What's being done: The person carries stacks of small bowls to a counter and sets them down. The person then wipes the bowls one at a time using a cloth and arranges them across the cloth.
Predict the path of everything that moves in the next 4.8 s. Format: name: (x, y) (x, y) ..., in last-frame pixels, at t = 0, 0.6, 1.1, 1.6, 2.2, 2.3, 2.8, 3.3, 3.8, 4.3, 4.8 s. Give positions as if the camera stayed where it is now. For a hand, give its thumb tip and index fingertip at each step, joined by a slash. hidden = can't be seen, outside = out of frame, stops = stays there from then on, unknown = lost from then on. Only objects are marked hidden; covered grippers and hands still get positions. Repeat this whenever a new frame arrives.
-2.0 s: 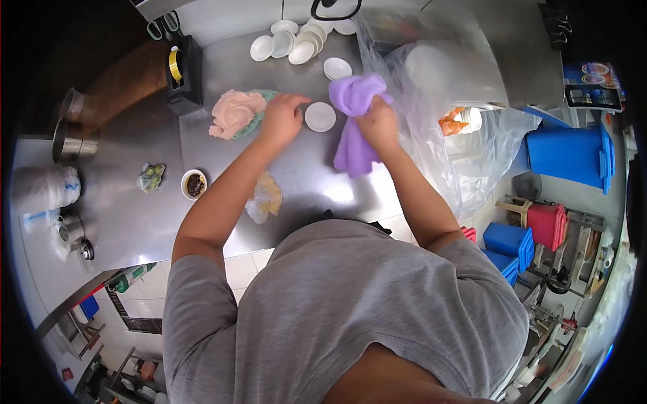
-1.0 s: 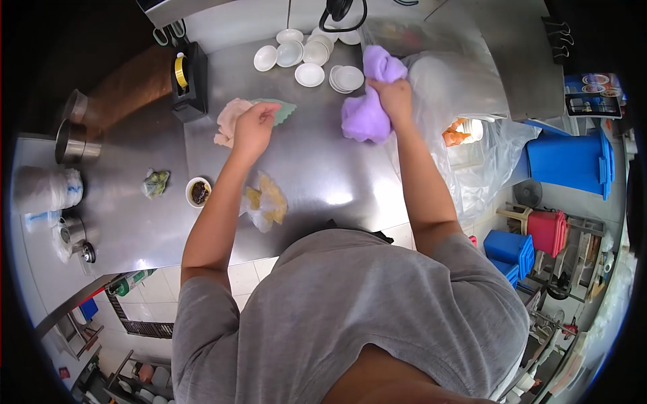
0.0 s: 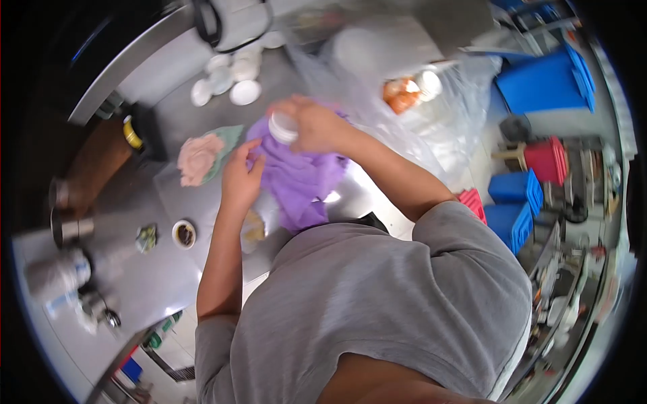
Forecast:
purple towel: (298, 172) (298, 172) (298, 172) (298, 172) (298, 172) (298, 172) (294, 166) (290, 158) (292, 167) (297, 172) (306, 173)
stack of small white bowls: (283, 127) (433, 105) stops
small white bowl: (201, 92) (201, 92) (201, 92) (200, 88) (252, 108) (278, 126) (275, 149) stops
stack of small white bowls: (245, 68) (245, 68) (245, 68) (240, 67) (303, 146) stops
left hand: (263, 157)/(260, 142) (355, 157)/(353, 144) (249, 116)/(234, 109) (208, 99)/(195, 80) (237, 114)/(240, 109) (266, 140)/(271, 133) (286, 197)/(275, 198) (291, 143)/(278, 127) (288, 157)/(282, 150) (286, 165)/(281, 154) (286, 177)/(281, 162)
right hand: (301, 142)/(277, 111) (433, 114)/(444, 95) (343, 175)/(329, 163) (246, 69)/(238, 49) (306, 131)/(301, 120) (307, 128)/(304, 117) (334, 118)/(338, 115) (314, 160)/(305, 147) (321, 154)/(314, 144) (317, 132)/(316, 126) (330, 148)/(328, 145)

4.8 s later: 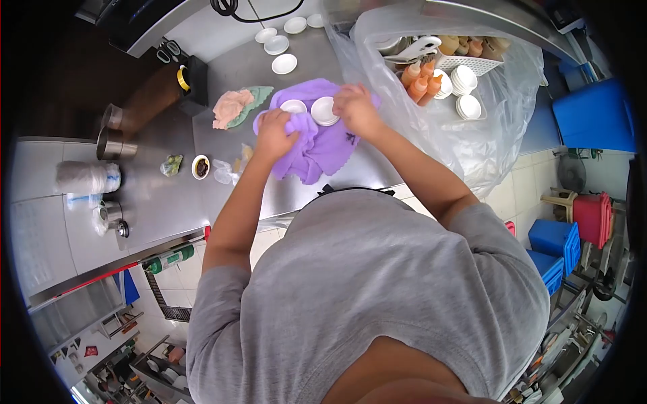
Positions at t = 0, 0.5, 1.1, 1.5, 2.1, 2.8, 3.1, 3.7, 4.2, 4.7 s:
purple towel: (315, 136) (304, 136) (298, 142) (298, 142) (277, 138) (263, 154) (263, 154) (264, 138) (264, 151) (279, 143)
small white bowl: (293, 108) (293, 108) (293, 108) (293, 108) (302, 118) (275, 115) (261, 133) (329, 138) (251, 141) (248, 142)
stack of small white bowls: (325, 111) (323, 111) (317, 98) (317, 98) (317, 98) (317, 98) (317, 98) (317, 98) (317, 98) (327, 91)
plastic bag with yellow food: (234, 166) (234, 166) (245, 165) (176, 161) (169, 176) stops
small bowl of dark sauce: (201, 167) (201, 167) (201, 167) (201, 167) (201, 167) (203, 162) (190, 140) (176, 137) stops
left hand: (293, 132)/(291, 118) (263, 147)/(253, 133) (250, 176)/(234, 167) (172, 176)/(163, 175) (231, 130)/(226, 121) (210, 167)/(198, 145) (195, 147)/(176, 133) (209, 144)/(206, 134) (241, 202)/(243, 189) (242, 162)/(249, 152)
right hand: (339, 115)/(337, 112) (335, 119)/(331, 115) (310, 129)/(302, 112) (307, 134)/(301, 120) (307, 137)/(304, 133) (283, 131)/(277, 125) (272, 145)/(265, 139) (333, 152)/(333, 146) (273, 141)/(271, 123) (321, 102)/(333, 77)

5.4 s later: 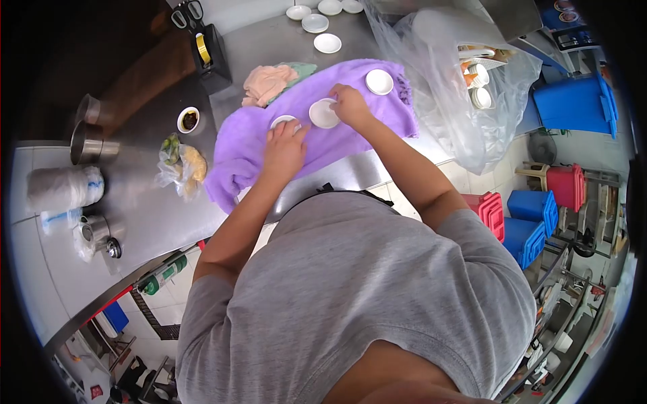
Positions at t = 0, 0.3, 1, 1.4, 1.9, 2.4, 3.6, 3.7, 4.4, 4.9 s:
purple towel: (311, 129) (311, 129) (311, 129) (311, 129) (314, 125) (323, 114) (319, 114) (318, 114) (325, 115) (322, 121)
stack of small white bowls: (379, 82) (381, 80) (365, 111) (357, 104) (356, 82) stops
small white bowl: hidden (317, 110) (331, 138) (339, 135) (350, 133) stops
left hand: (304, 143)/(308, 127) (316, 127)/(320, 123) (345, 161)/(344, 153) (367, 128)/(366, 115) (246, 181)/(228, 187) (312, 131)/(294, 110) (349, 135)/(336, 110) (343, 135)/(334, 113) (344, 149)/(347, 129) (271, 165)/(265, 158)
right hand: (335, 105)/(331, 92) (363, 89)/(358, 83) (376, 121)/(375, 117) (374, 107)/(373, 95) (407, 116)/(413, 110) (372, 129)/(368, 115) (359, 102)/(353, 91) (360, 100)/(354, 91) (369, 130)/(363, 121) (415, 100)/(414, 90)

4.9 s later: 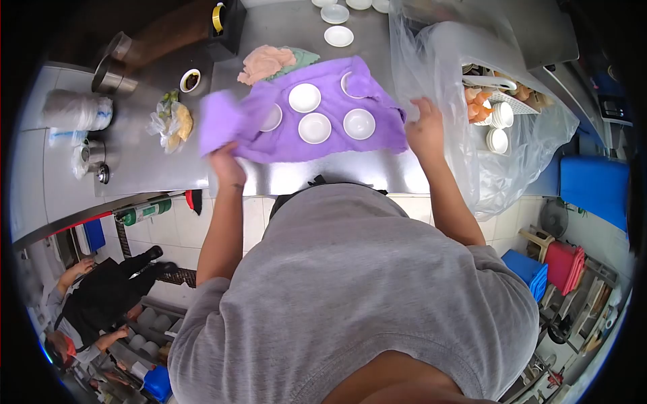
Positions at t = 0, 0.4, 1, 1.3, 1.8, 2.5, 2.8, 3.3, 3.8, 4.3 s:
stack of small white bowls: (354, 85) (354, 85) (356, 122) (302, 134) (269, 111) (521, 127) hidden hidden hidden hidden
small white bowl: (314, 128) (314, 128) (314, 128) (298, 136) hidden hidden hidden hidden hidden hidden
pink and green rags: (273, 63) (273, 63) (273, 63) (273, 63) (273, 63) (273, 63) (273, 63) (273, 63) (273, 28) (302, 19)
small pale blue bowl: (335, 14) (335, 14) (335, 14) (335, 14) (335, 14) (335, 14) (335, 14) (335, 14) (333, 15) (349, 19)
left hand: (234, 142)/(232, 134) (210, 161)/(183, 157) (243, 151)/(225, 135) (242, 151)/(226, 135) (243, 152)/(228, 135) (244, 152)/(236, 134) (247, 137)/(234, 114) (344, 150)/(345, 123) (273, 26)/(271, 20) (308, 30)/(318, 21)
right hand: (406, 116)/(408, 105) (379, 63)/(384, 45) (355, 134)/(347, 108) (308, 146)/(294, 122) (270, 119)/(257, 102) (513, 135)/(528, 121) (514, 122)/(532, 119) (340, 14)/(356, 7) (326, 22)/(336, 9) (343, 28)/(351, 9)

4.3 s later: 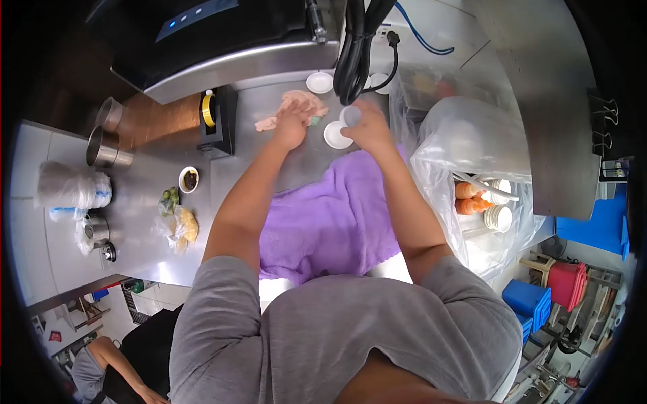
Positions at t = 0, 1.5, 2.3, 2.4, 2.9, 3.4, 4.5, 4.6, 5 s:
pink and green rags: (298, 108) (300, 128) stops
small white bowl: (338, 135) (283, 230) (277, 198) stops
small pale blue bowl: (350, 116) (327, 200) (328, 180) (330, 178) (333, 175) (367, 174) stops
left hand: (306, 122)/(315, 110) (290, 246)/(273, 210) (272, 219)/(248, 201) stops
right hand: (344, 131)/(351, 104) (334, 213)/(325, 192) (328, 195)/(324, 164) (335, 194)/(325, 166) (338, 192)/(332, 161) (362, 102)/(367, 86) (362, 74)/(367, 72) (360, 73)/(368, 69) (332, 78)/(340, 70)

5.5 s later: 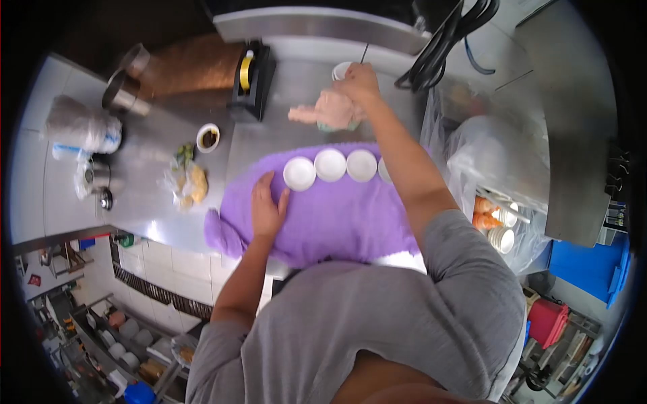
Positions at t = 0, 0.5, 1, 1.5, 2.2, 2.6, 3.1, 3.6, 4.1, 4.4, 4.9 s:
purple towel: (318, 207) (318, 207) (318, 207) (318, 207) (318, 207) (318, 207) (339, 199) (344, 194) (346, 192) (346, 198) (343, 192)
small white bowl: (344, 74) (307, 202) (308, 198) (308, 198) (308, 198) (308, 198) hidden hidden hidden hidden hidden
small white bowl: hidden hidden (353, 192) (382, 210) stops
small white bowl: hidden (313, 203) (356, 194) (384, 209) (415, 202) (409, 195) stops
left hand: (286, 191)/(271, 173) (290, 210)/(284, 195) (303, 234)/(304, 221) (334, 212)/(339, 208) (367, 219)/(368, 212) (313, 217)/(301, 196) (317, 189)/(302, 161) (346, 198)/(343, 168) (338, 191)/(340, 169) (331, 192)/(336, 180) (303, 219)/(306, 199)
right hand: (335, 90)/(347, 84) (309, 222)/(317, 207) (339, 209)/(351, 203) (375, 208)/(394, 195) (410, 220)/(415, 214) (407, 214)/(411, 205) (425, 216)/(428, 205) (421, 198)/(428, 190) (391, 222)/(395, 211) (373, 228)/(373, 217) (338, 218)/(341, 202)

